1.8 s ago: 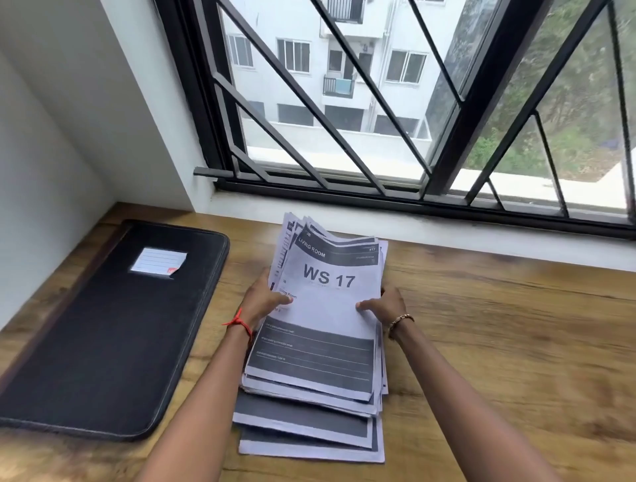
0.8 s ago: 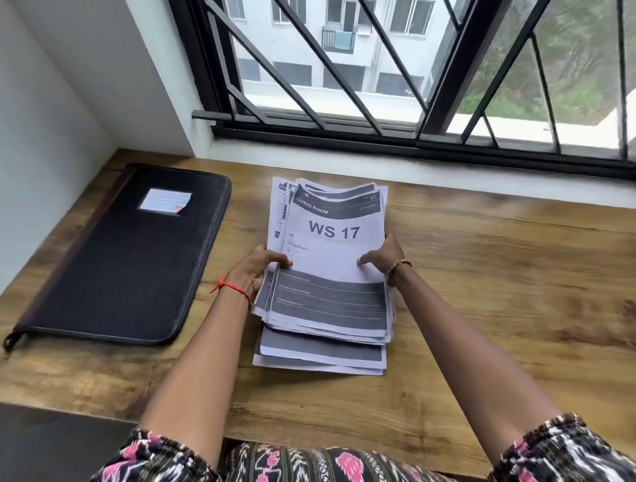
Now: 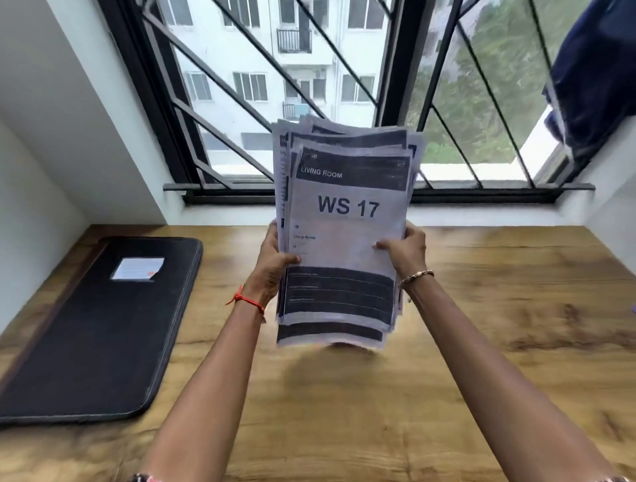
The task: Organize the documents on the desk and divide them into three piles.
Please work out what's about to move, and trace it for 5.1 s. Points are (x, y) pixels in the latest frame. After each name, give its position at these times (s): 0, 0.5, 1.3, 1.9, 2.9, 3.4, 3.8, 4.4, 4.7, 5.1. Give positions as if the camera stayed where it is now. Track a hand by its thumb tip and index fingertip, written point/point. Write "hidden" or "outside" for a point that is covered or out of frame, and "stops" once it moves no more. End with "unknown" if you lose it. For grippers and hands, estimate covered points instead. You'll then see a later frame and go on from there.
stack of printed documents with WS 17 top sheet: (343, 234) (355, 256) (361, 228) (358, 218) (354, 284) (353, 305) (352, 308) (352, 307) stops
left hand: (313, 264)/(297, 224) (322, 243)/(317, 225) (334, 224)/(323, 210) (331, 232)/(327, 218) (330, 266)/(317, 254) (378, 380)/(368, 311) (372, 383)/(360, 337) (371, 376)/(349, 322) (369, 377)/(351, 329) (362, 328)/(336, 284)
right hand: (372, 244)/(381, 229) (385, 248)/(393, 237) (390, 229)/(400, 221) (384, 223)/(391, 230) (374, 273)/(379, 263) (364, 265)/(377, 244) (327, 244)/(335, 228) (327, 242)/(329, 235) (324, 234)/(326, 239) (335, 235)/(342, 221)

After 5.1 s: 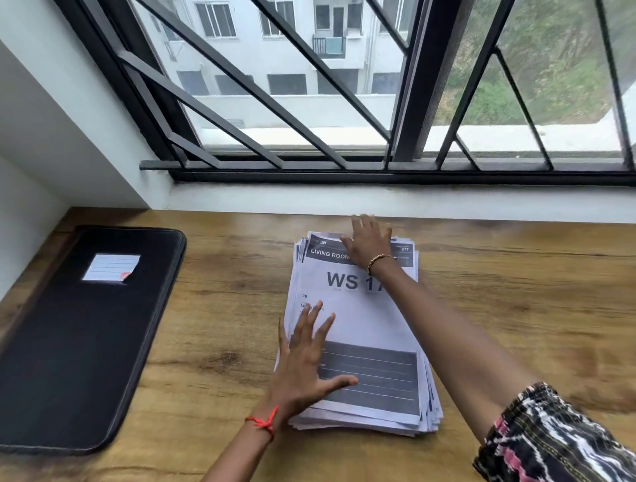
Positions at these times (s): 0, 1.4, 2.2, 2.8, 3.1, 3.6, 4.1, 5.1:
stack of printed documents with WS 17 top sheet: (358, 330) (360, 328) (357, 329) (358, 266) (354, 269) (356, 288) (351, 297) (349, 301)
left hand: (360, 378)/(334, 308) (330, 281)/(311, 257) (316, 304)/(320, 289) (311, 261)/(306, 240) (313, 288)/(308, 265) (314, 287)/(310, 272) (314, 302)/(312, 275) (314, 315)/(311, 276)
right hand: (342, 234)/(353, 213) (403, 266)/(406, 259) (389, 305)/(398, 293) (401, 259)/(415, 245) (394, 280)/(404, 275) (455, 242)/(489, 202) (263, 253)/(274, 180) (291, 185)/(279, 186)

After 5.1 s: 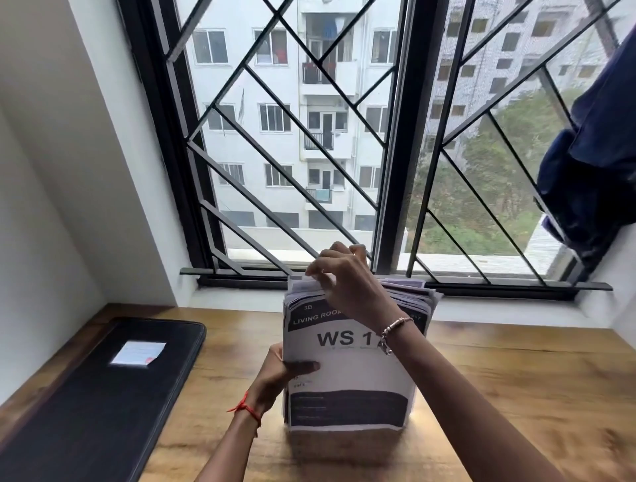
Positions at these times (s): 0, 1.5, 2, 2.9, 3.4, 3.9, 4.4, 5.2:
stack of printed documents with WS 17 top sheet: (350, 356) (350, 363) (350, 362) (352, 356) (352, 350) (353, 353) (351, 356) (340, 432)
left hand: (324, 371)/(319, 348) (321, 372)/(319, 349) (322, 370)/(319, 347) (320, 371)/(319, 341) (329, 364)/(324, 354) (327, 372)/(324, 365) (323, 372)/(326, 364) (297, 442)/(291, 424)
right hand: (316, 273)/(309, 273) (338, 285)/(366, 252) (381, 349)/(404, 322) (377, 350)/(387, 333) (372, 357)/(382, 363) (377, 369)/(391, 382) (378, 368)/(383, 370) (376, 434)/(391, 427)

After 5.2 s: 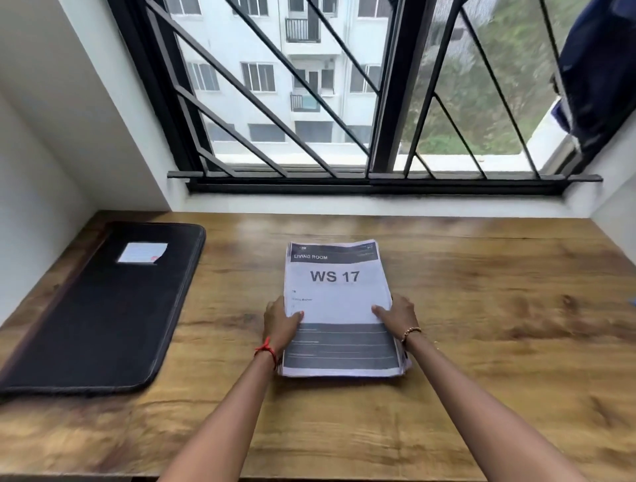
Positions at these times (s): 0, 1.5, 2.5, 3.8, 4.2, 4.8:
stack of printed documents with WS 17 top sheet: (339, 308) (337, 318) (359, 315) (367, 319) (372, 318) (373, 320)
left hand: (302, 316)/(296, 304) (294, 321)/(287, 302) (317, 302)/(309, 292) (328, 314)/(298, 292) (328, 308)/(313, 294) (331, 309)/(312, 276)
right hand: (370, 308)/(383, 303) (383, 318)/(391, 300) (401, 313)/(405, 318) (406, 311)/(404, 312) (407, 312)/(405, 307) (401, 314)/(404, 307)

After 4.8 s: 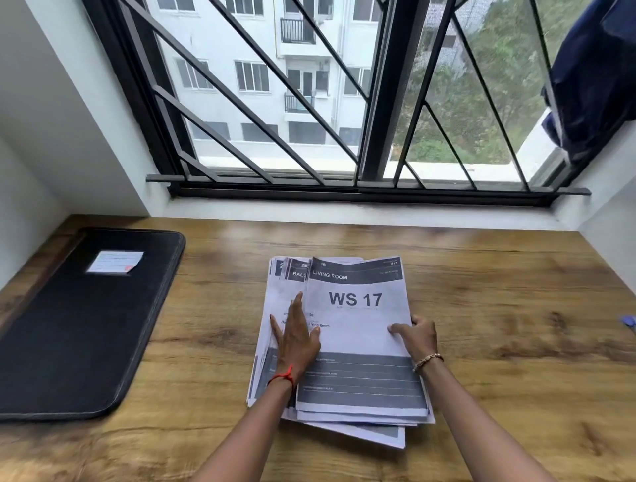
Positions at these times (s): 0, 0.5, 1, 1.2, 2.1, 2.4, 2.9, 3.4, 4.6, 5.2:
left hand: (314, 325)/(295, 289) (317, 320)/(287, 293) (317, 322)/(293, 286) (316, 325)/(289, 284) (316, 318)/(310, 293) (311, 319)/(309, 291) (314, 321)/(310, 296) (315, 322)/(308, 302) (316, 314)/(311, 295) (318, 314)/(309, 288)

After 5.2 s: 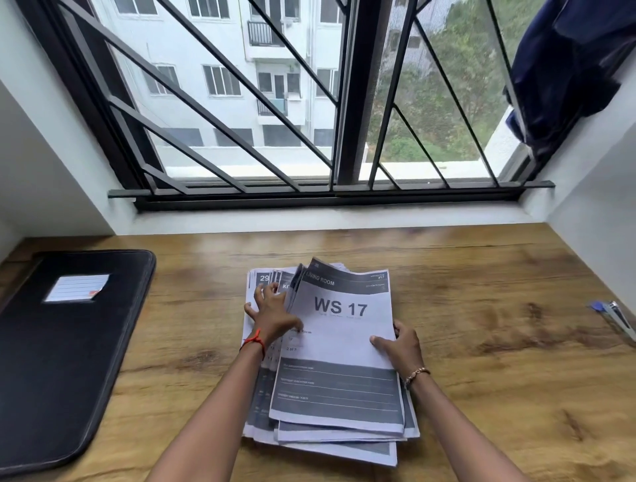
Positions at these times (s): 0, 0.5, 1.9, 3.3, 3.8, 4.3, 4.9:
left hand: (301, 326)/(291, 299) (302, 320)/(303, 296) (295, 328)/(288, 313) (284, 329)/(288, 301) (281, 334)/(291, 306) (279, 329)/(295, 303) (288, 334)/(296, 302)
right hand: (372, 340)/(376, 325) (371, 339)/(375, 325) (370, 341)/(377, 323) (362, 350)/(391, 325) (362, 347)/(391, 323) (361, 345)/(389, 327) (359, 324)/(388, 319)

